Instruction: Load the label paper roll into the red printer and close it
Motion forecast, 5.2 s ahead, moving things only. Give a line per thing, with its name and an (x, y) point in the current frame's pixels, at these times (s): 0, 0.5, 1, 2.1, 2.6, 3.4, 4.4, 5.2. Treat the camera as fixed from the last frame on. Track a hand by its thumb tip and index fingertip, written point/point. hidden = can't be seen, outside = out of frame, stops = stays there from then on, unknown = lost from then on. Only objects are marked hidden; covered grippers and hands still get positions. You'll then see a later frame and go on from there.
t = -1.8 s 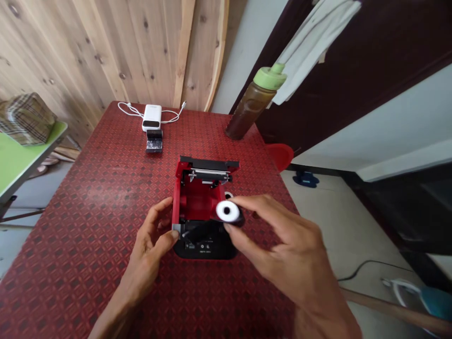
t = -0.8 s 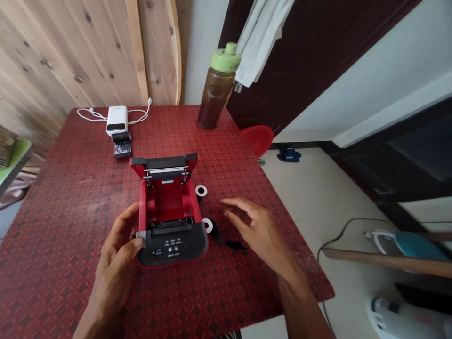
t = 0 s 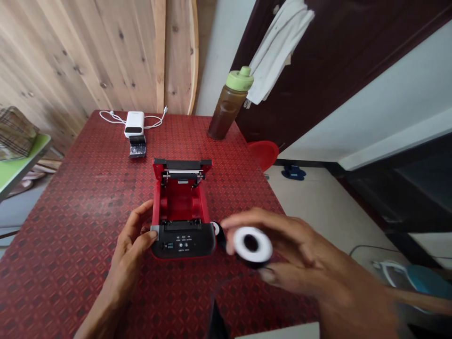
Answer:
black label roll with long loose tail: (252, 247) (178, 205) (174, 203) (179, 205) (179, 205) (179, 205) (179, 205) (174, 202)
left hand: (158, 224)/(156, 201) (155, 225)/(155, 201) (156, 225)/(155, 203) (152, 189)/(151, 175) (167, 197)/(157, 179) (162, 210)/(158, 192) (159, 223)/(158, 199) (159, 225)/(158, 201)
right hand: (243, 253)/(223, 224) (188, 207)/(180, 207) (189, 205)/(174, 200) (189, 221)/(176, 223) (194, 235)/(183, 231) (199, 237)/(191, 226) (212, 251)/(219, 227) (178, 198)/(170, 201)

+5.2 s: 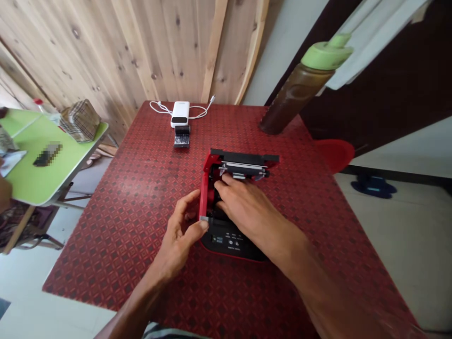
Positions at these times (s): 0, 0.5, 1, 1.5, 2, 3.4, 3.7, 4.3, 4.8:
black label roll with white end: (268, 233) (268, 233) (268, 233) (268, 233) (268, 233) (217, 203) (218, 201) (224, 205) (223, 205)
black label roll with long loose tail: (220, 197) (219, 196) (224, 196) (303, 186) (263, 194) stops
left hand: (208, 218)/(205, 193) (207, 216)/(203, 192) (203, 216)/(199, 192) (201, 215)/(195, 191) (203, 215)/(198, 191) (205, 217)/(202, 193) stops
right hand: (224, 193)/(214, 195) (226, 193)/(215, 192) (230, 199)/(222, 198) (298, 185)/(306, 184) (255, 205)/(254, 195) (227, 203)/(216, 206) (227, 200)/(213, 201) (236, 216)/(234, 233) (236, 215)/(237, 229)

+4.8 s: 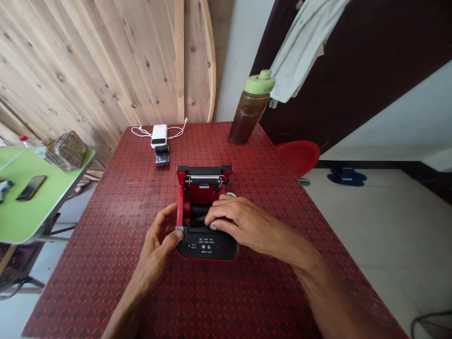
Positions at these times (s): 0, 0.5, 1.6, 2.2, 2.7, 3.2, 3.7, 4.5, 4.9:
black label roll with white end: (198, 213) (201, 204) (201, 204) (201, 204) (201, 204) (201, 204) (201, 204) (198, 206) (199, 208)
left hand: (181, 226)/(181, 205) (166, 170)/(177, 165) (185, 218)/(181, 197) (181, 231)/(179, 206) (183, 231)/(179, 207) (181, 233)/(179, 208) (177, 226)/(178, 208) stops
right hand: (209, 220)/(209, 233) (219, 236)/(211, 241) (219, 239)/(211, 235) (230, 260)/(238, 236) (229, 259)/(236, 236) (230, 259)/(235, 236) (218, 202)/(207, 197) (204, 208)/(199, 206) (207, 207)/(202, 208)

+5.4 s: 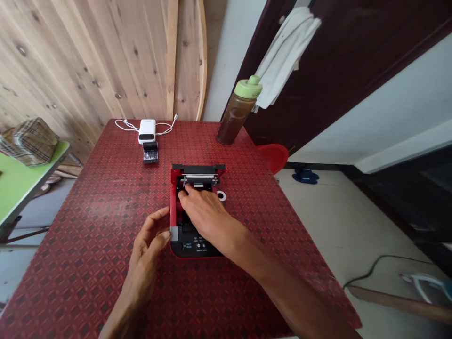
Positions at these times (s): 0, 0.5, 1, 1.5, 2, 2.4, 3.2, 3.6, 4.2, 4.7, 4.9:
black label roll with white end: (188, 203) (187, 205) (188, 203) (186, 201) (258, 208) (227, 228) (228, 229) (228, 229) hidden hidden hidden
black label roll with long loose tail: (221, 196) (221, 196) (221, 196) (221, 196) (221, 196) (221, 196) (222, 195) (262, 194) (258, 226) (229, 214) (214, 212)
right hand: (190, 201)/(181, 202) (192, 198)/(182, 192) (191, 200)/(182, 190) (192, 200)/(184, 196) (247, 217)/(248, 204) (230, 235)/(224, 225) (222, 205)/(223, 199) (246, 203)/(247, 195) (243, 256)/(243, 227) (228, 239)/(212, 224) (212, 226)/(209, 212)

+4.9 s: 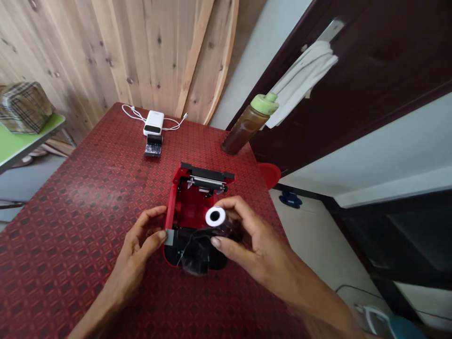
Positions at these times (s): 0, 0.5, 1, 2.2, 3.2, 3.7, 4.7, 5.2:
black label roll with long loose tail: (220, 221) (192, 214) (190, 207) (190, 212) stops
left hand: (166, 225)/(168, 209) (167, 226)/(168, 210) (166, 226)/(167, 210) (165, 226)/(167, 210) (183, 206)/(173, 183) (181, 212)/(176, 190) (176, 227)/(173, 200) (175, 229)/(173, 201)
right hand: (213, 236)/(211, 220) (198, 218)/(192, 208) (195, 212)/(189, 212) (195, 222)/(192, 228) (216, 244)/(202, 242) (208, 238)/(200, 238) (211, 267)/(225, 245) (209, 265)/(222, 244)

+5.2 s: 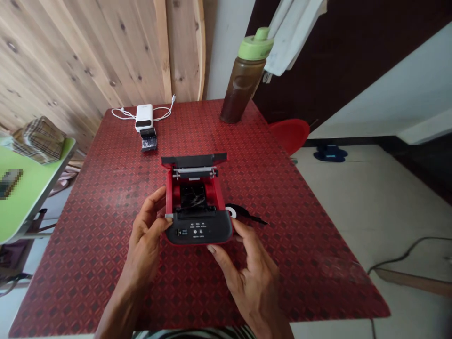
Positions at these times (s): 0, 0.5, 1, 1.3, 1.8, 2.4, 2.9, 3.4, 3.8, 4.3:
black label roll with white end: (231, 213) (231, 213) (231, 213) (231, 213) (231, 213) (231, 213) (231, 213) (232, 213) (215, 213) (183, 193)
black label roll with long loose tail: (193, 196) (193, 196) (185, 188) (185, 191) (242, 157) (224, 178) (223, 174) (223, 174) (223, 174) hidden
left hand: (173, 212)/(169, 187) (167, 210)/(167, 189) (160, 207)/(167, 191) (162, 208)/(165, 191) (163, 208)/(165, 191) stops
right hand: (213, 240)/(224, 218) (214, 197)/(205, 198) (191, 189)/(182, 190) (193, 195)/(187, 192) (232, 160)/(241, 158) (224, 190)/(220, 182) (238, 194)/(230, 190) (229, 220)/(225, 212) (219, 217)/(207, 205) (194, 193)/(190, 198)

